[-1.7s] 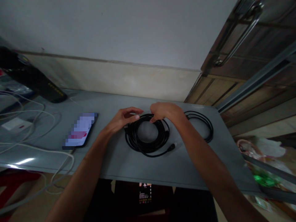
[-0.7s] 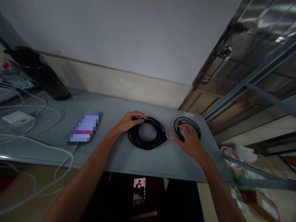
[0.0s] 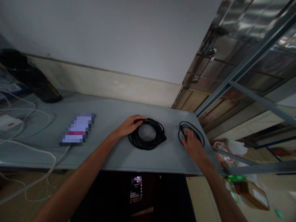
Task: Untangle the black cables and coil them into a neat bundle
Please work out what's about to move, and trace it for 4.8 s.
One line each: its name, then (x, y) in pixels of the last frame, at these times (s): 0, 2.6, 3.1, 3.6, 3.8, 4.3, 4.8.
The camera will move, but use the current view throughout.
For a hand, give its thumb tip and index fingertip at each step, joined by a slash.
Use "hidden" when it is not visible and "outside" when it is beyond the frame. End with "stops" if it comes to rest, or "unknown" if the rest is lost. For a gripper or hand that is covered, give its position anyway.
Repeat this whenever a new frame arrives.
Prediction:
large bundle of coiled black cables: (147, 134) (152, 132) stops
black HDMI cable: (191, 134) (138, 104) (156, 99) (155, 99) (155, 98) (140, 102) (131, 106)
left hand: (144, 122)/(148, 120) (120, 101)/(125, 99) (116, 104)/(120, 101) (114, 103)/(120, 101) (115, 103)/(120, 101) (117, 103)/(124, 101) (120, 102)/(124, 100)
right hand: (184, 137)/(182, 132) (166, 64)/(165, 76) (232, 64)/(218, 65) (234, 54)/(202, 74) (233, 56)/(210, 69) (154, 75)/(154, 81) (128, 118)/(127, 119)

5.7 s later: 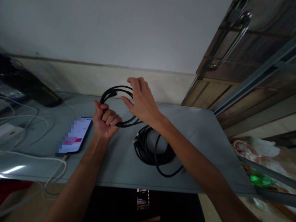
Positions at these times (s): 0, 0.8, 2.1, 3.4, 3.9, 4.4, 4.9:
large bundle of coiled black cables: (154, 147) (154, 147) (158, 143) (160, 147) stops
black HDMI cable: (121, 106) (132, 89) (133, 75) (154, 132) (156, 134) hidden hidden
left hand: (92, 99)/(103, 108) (127, 108)/(125, 107) (153, 124)/(156, 125) (146, 112)/(146, 112) (150, 126)/(151, 117) (148, 117)/(147, 114) (122, 106)/(123, 107)
right hand: (121, 97)/(124, 87) (131, 68)/(145, 91) outside/(183, 57) (156, 116)/(155, 118) (161, 112)/(159, 114) (180, 103)/(174, 108) (194, 102)/(184, 108)

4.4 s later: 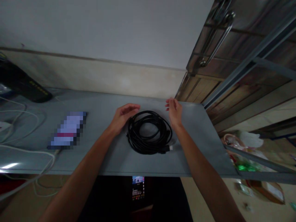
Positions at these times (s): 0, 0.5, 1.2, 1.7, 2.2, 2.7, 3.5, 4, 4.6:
large bundle of coiled black cables: (149, 133) (149, 133) (149, 133) (149, 133) (149, 133) (149, 133) (155, 133) (182, 127) (184, 126)
left hand: (140, 110)/(140, 108) (115, 100)/(116, 101) (116, 101)/(116, 100) stops
right hand: (171, 96)/(166, 102) (184, 96)/(175, 102) (180, 95)/(173, 103) (179, 95)/(172, 103) (179, 95)/(172, 103) (176, 94)/(170, 102) (145, 150)/(154, 144) (178, 139)/(184, 136) (179, 138)/(186, 135)

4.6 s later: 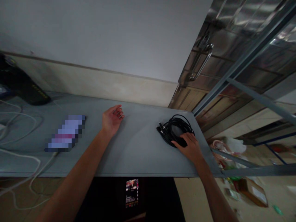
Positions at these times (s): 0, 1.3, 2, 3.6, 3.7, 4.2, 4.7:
black HDMI cable: hidden (212, 104) (136, 116) (136, 111) (138, 110) (143, 110) (134, 110)
left hand: (118, 107)/(117, 106) (118, 107)/(118, 107) (125, 107)/(126, 107) (113, 104)/(113, 103) (110, 104)/(110, 102) (103, 104)/(106, 101) (107, 104)/(114, 102)
right hand: (173, 141)/(178, 139) (235, 101)/(217, 112) (139, 110)/(138, 115) (166, 105)/(162, 108) (175, 106)/(169, 107) (189, 110)/(181, 109) (159, 108)/(152, 106)

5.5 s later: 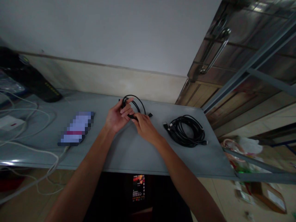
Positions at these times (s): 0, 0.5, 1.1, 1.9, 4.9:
black HDMI cable: (134, 107) (139, 116) (137, 118) (141, 127) (139, 120)
left hand: (124, 99)/(131, 97) (133, 103)/(138, 108) (133, 104)/(135, 108) (138, 119)/(140, 116) (174, 27)/(169, 15)
right hand: (132, 120)/(130, 118) (129, 122)/(134, 123) (129, 125)/(138, 133) (145, 143)/(145, 136) outside/(180, 29)

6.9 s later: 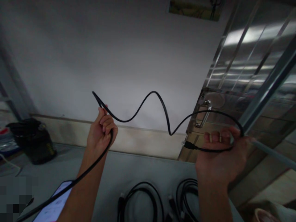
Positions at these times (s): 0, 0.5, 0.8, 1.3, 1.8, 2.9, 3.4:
black HDMI cable: (153, 114) (155, 135) (154, 141) (156, 139) (178, 133) (183, 148) (190, 149)
left hand: (102, 109)/(105, 107) (141, 112)/(144, 112) (151, 119)/(154, 120) (149, 119)/(150, 114) (147, 152)/(163, 144) unknown
right hand: (260, 131)/(231, 133) (177, 121)/(162, 125) (170, 121)/(157, 129) (169, 120)/(160, 126) (216, 118)/(196, 121) (202, 132)/(183, 139) (208, 136)/(186, 142)

